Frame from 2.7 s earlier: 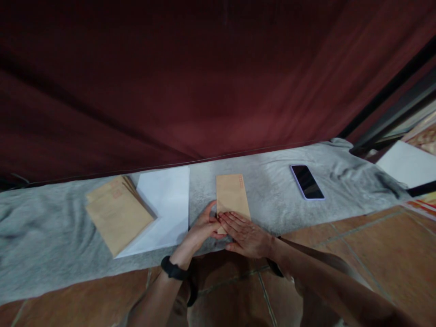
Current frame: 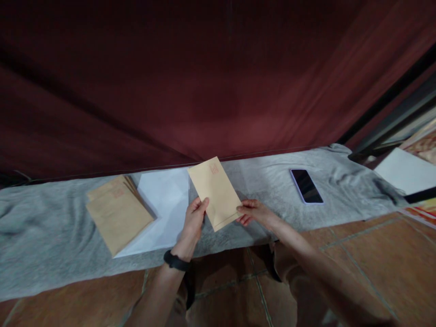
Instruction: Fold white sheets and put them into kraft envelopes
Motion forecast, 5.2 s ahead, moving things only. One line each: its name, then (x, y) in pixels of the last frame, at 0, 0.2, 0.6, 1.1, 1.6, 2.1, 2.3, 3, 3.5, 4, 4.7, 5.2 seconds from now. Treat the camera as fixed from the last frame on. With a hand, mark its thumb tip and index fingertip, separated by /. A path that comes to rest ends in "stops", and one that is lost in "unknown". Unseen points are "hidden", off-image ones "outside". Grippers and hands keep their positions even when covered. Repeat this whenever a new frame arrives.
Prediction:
kraft envelope: (215, 193) (216, 192) (224, 189) (230, 184) (234, 182) (246, 163) (223, 184) (230, 184) (254, 179) (272, 181) stops
left hand: (212, 199)/(212, 199) (216, 201)/(215, 198) (227, 212)/(223, 206) (228, 210)/(221, 198) (230, 209)/(223, 198) (231, 206)/(228, 199) (230, 203)/(229, 195) (235, 206)/(233, 198) (242, 206)/(237, 196) (241, 209)/(239, 202) (239, 210)/(238, 205) (240, 211)/(238, 206)
right hand: (234, 209)/(236, 212) (235, 208)/(237, 212) (239, 204)/(241, 207) (244, 201)/(245, 204) (245, 198)/(248, 202) (259, 191)/(254, 186) (241, 210)/(234, 201) (256, 194)/(253, 189) (273, 194)/(276, 194) (288, 196)/(291, 195) (293, 201)/(292, 201) (290, 194)/(293, 194)

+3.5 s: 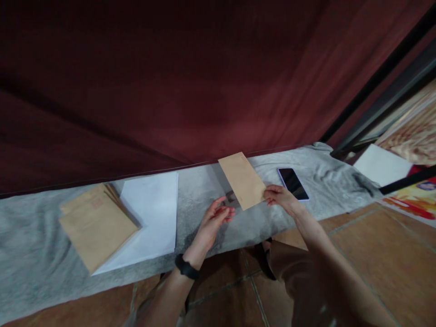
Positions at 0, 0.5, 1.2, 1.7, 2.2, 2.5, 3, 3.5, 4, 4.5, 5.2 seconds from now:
kraft envelope: (243, 180) (260, 181) (263, 184) stops
left hand: (230, 209)/(226, 198) (229, 212)/(228, 204) (228, 213)/(227, 207) (228, 213)/(227, 209) (227, 214)/(226, 210) (219, 214)/(221, 209) (187, 211)/(179, 199) (178, 216)/(166, 206) (173, 218)/(164, 210) (173, 217)/(167, 216) (167, 217)/(169, 216)
right hand: (261, 194)/(265, 194) (276, 195)/(279, 194) (281, 200)/(280, 200) (278, 193)/(280, 193) (255, 198)/(252, 189) (256, 197)/(254, 188) (244, 201)/(239, 192) (232, 207)/(225, 200) stops

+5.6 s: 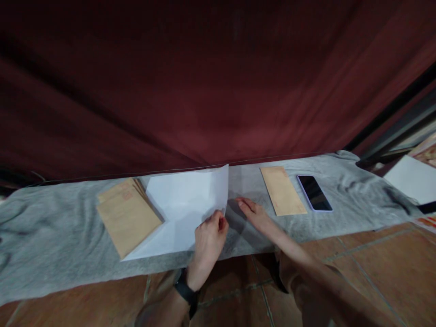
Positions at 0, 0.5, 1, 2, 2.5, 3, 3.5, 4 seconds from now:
white paper sheet: (198, 206) (232, 206) stops
left hand: (220, 221)/(222, 222) (221, 209)/(222, 202) (214, 212)/(213, 198) (210, 206)/(212, 194) (209, 206)/(214, 193) (216, 202)/(218, 190) (237, 204)/(230, 191) (224, 205)/(214, 194)
right hand: (240, 203)/(234, 202) (253, 202)/(248, 197) (259, 202)/(254, 191) (247, 204)/(243, 192) (230, 214)/(225, 202) (229, 214)/(225, 202) (235, 210)/(231, 197) (243, 205)/(246, 191)

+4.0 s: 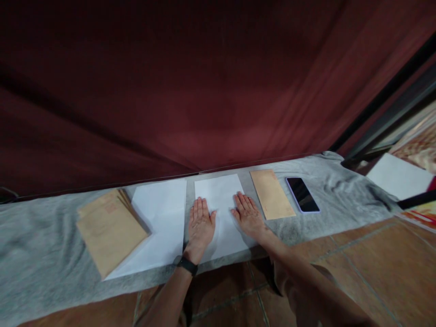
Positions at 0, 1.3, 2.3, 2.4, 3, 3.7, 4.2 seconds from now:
left hand: (214, 213)/(204, 201) (210, 232)/(204, 215) (221, 190)/(216, 180) (216, 190)/(210, 181) (221, 211)/(220, 197) (215, 211)/(211, 198) (217, 215)/(216, 200)
right hand: (234, 211)/(236, 197) (235, 222)/(238, 204) (227, 230)/(225, 213) (227, 229)/(227, 211) (226, 208)/(223, 197) (229, 193)/(232, 183) (222, 208)/(220, 196)

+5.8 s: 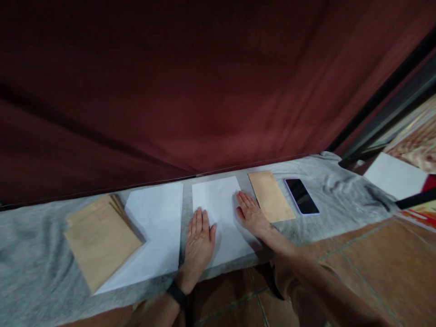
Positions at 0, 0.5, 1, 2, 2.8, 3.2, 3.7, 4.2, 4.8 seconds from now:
white paper sheet: (221, 220) (221, 220) (221, 220) (220, 219) (222, 213) (221, 211) stops
left hand: (213, 227)/(206, 212) (198, 203)/(191, 193) (218, 239)/(218, 216) (215, 251)/(223, 246) (202, 223)/(199, 231) (200, 218)/(195, 229) (202, 218)/(200, 225) (201, 216)/(197, 223) (199, 218)/(194, 226)
right hand: (238, 209)/(237, 195) (238, 200)/(239, 188) (251, 223)/(238, 211) (251, 243)/(241, 238) (247, 215)/(249, 221) (245, 211)/(248, 216) (244, 207)/(246, 210) (245, 203)/(247, 208) (245, 211)/(245, 214)

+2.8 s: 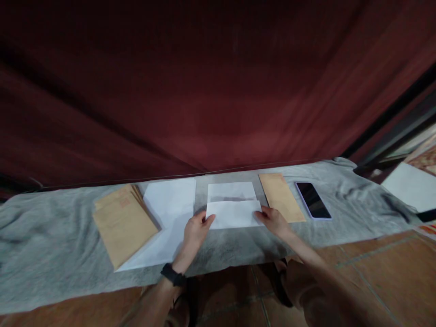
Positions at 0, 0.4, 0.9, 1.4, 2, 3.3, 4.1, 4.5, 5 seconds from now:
left hand: (214, 217)/(210, 224) (212, 212)/(206, 222) (213, 213)/(211, 219) (212, 211)/(207, 217) (210, 212)/(205, 219) (209, 214)/(207, 219) (208, 213)/(207, 218) stops
right hand: (256, 214)/(257, 220) (254, 210)/(257, 215) (254, 206)/(255, 210) (255, 202)/(256, 207) (254, 210)/(254, 213) (253, 203)/(253, 205) (253, 202)/(253, 195) (233, 214)/(231, 202) (231, 218)/(228, 205)

